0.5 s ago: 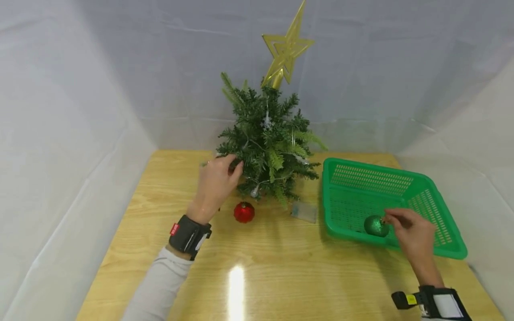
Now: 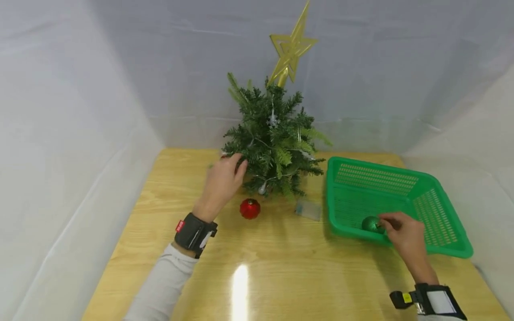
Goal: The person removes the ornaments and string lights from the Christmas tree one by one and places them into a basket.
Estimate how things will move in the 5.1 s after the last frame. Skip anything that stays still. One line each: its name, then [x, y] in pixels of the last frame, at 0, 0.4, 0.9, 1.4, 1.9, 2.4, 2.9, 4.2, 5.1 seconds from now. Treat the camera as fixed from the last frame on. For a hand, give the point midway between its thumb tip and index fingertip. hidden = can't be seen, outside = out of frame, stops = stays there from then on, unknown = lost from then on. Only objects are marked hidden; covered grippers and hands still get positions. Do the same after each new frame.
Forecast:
small Christmas tree with gold star: [275, 140] [274, 140] [272, 140] [268, 138] stops
green glitter ball ornament: [373, 226] [355, 235] [333, 241] [313, 241] stops
red ribbed ball ornament: [250, 209] [250, 209] [250, 209] [250, 209] [250, 209] [245, 208] [245, 205] [235, 204] [297, 226]
left hand: [240, 159] [241, 155] [243, 155] [234, 160] [220, 145] [230, 154] [232, 153] [230, 156] [232, 161]
right hand: [369, 217] [362, 230] [350, 240] [320, 233] [254, 199] [248, 196] [253, 190] [251, 193] [322, 210]

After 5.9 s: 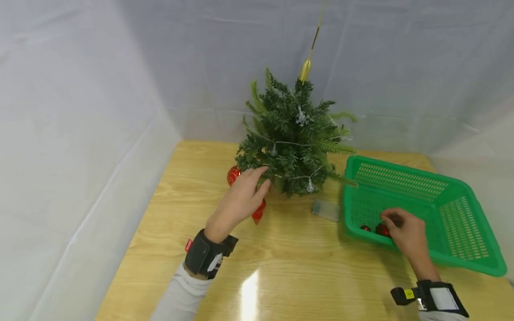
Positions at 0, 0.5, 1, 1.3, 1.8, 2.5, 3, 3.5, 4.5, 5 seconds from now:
red ribbed ball ornament: [383, 230] [379, 219] [357, 202] stops
red icicle ornament: [259, 211] [259, 211] [259, 211] [259, 211] [259, 211] [266, 216] [262, 216] [257, 214] [261, 214] [253, 227]
left hand: [263, 174] [263, 171] [262, 171] [261, 173] [260, 172] [264, 181] [264, 187] [266, 185] stops
right hand: [372, 213] [371, 208] [306, 229] [306, 208] [269, 199] [260, 197] [253, 200] [256, 192] [247, 196] [251, 202]

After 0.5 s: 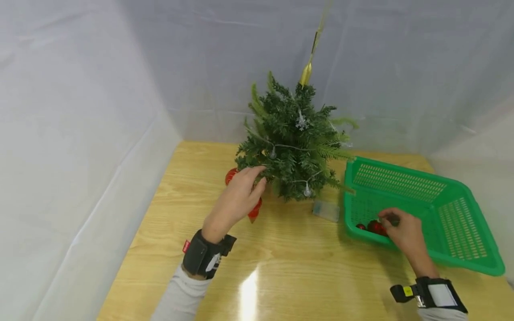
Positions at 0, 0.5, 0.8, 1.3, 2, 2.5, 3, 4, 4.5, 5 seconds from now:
red ribbed ball ornament: [377, 228] [355, 209] stops
red icicle ornament: [255, 210] [255, 210] [255, 210] [255, 210] [260, 217] [257, 218] [251, 215] [255, 215] [247, 227] [295, 239]
left hand: [260, 173] [260, 173] [259, 175] [257, 174] [261, 182] [261, 188] [263, 186] [261, 187] [261, 183] [235, 157]
right hand: [370, 216] [303, 233] [305, 212] [265, 201] [255, 198] [249, 201] [252, 193] [243, 196] [246, 203] [315, 211]

